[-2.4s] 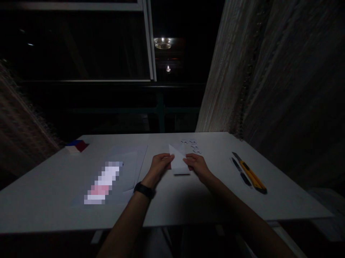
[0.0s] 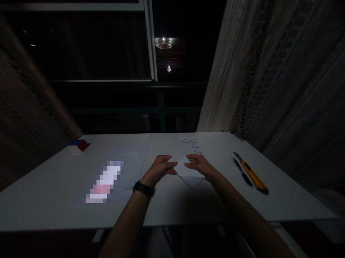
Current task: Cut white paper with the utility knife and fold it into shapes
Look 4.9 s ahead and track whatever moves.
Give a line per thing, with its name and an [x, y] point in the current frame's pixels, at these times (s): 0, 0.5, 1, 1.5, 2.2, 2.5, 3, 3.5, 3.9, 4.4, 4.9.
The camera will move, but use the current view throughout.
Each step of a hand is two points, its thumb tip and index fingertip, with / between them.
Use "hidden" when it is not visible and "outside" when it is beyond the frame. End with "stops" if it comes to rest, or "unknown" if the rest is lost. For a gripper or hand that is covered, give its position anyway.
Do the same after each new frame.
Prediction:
folded white paper: [189, 173] [188, 172] [183, 174] [181, 174] [182, 170] [182, 169] [183, 172] [185, 169] [185, 165] [184, 170] [182, 168]
left hand: [179, 163]/[178, 162] [174, 161]/[175, 157] [177, 158]/[176, 154] [176, 155]/[175, 158] [173, 155]/[174, 150] [174, 155]/[174, 149] [174, 154]/[173, 151] [173, 155]/[172, 153] [174, 154]/[173, 151] [174, 154]/[172, 153] [173, 152]/[173, 157]
right hand: [186, 165]/[183, 160] [188, 164]/[185, 160] [184, 166]/[179, 161] [180, 166]/[182, 171] [184, 161]/[182, 166] [184, 161]/[183, 167] [186, 160]/[180, 161] [185, 161]/[184, 164] [186, 158]/[185, 164] stops

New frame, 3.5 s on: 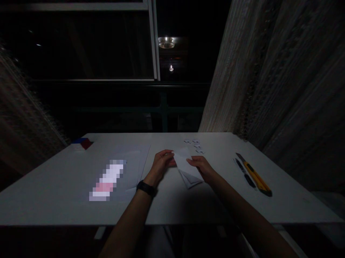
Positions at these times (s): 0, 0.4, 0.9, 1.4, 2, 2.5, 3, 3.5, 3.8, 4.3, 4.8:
folded white paper: [187, 168] [187, 165] [186, 170] [183, 168] [177, 170] [186, 172] [183, 167] [181, 158] [182, 151] [182, 147] [190, 149]
left hand: [175, 155]/[174, 153] [176, 153]/[175, 150] [176, 153]/[174, 152] [175, 151]/[175, 156] [177, 154]/[176, 161] [181, 160]/[179, 160] [180, 163]/[180, 159] [176, 157]/[173, 155] [176, 155]/[175, 152] [174, 153]/[174, 150] [180, 163]/[182, 156]
right hand: [187, 161]/[186, 163] [188, 157]/[186, 164] [188, 157]/[186, 165] [186, 158]/[186, 166] [183, 166]/[183, 171] [185, 161]/[185, 165] [185, 164]/[184, 159] [188, 163]/[183, 159] [192, 156]/[189, 147] [186, 162]/[190, 144] [189, 162]/[186, 157]

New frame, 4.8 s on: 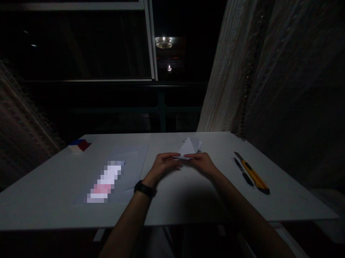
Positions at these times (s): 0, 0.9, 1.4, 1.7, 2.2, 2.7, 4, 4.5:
folded white paper: [188, 149] [189, 147] [189, 145] [187, 143] [183, 144] [181, 146] stops
left hand: [178, 163]/[180, 156] [182, 159]/[180, 152] [180, 157]/[181, 151] stops
right hand: [187, 162]/[184, 157] [187, 156]/[187, 157] [186, 154]/[187, 154] [185, 151]/[186, 150] [182, 150]/[183, 150] [182, 151]/[183, 152] [183, 152]/[186, 151] [187, 150]/[187, 149]

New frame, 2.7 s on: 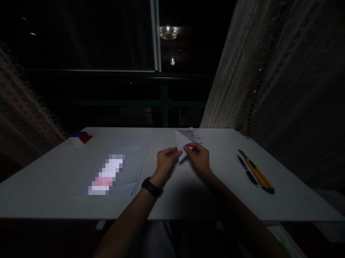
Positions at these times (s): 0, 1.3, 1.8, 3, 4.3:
folded white paper: [184, 141] [185, 142] [183, 143] [178, 142] [177, 143]
right hand: [185, 147]/[185, 147] [186, 148]/[188, 147] [190, 146]/[190, 145] [177, 157]/[178, 161] [177, 159]/[177, 163]

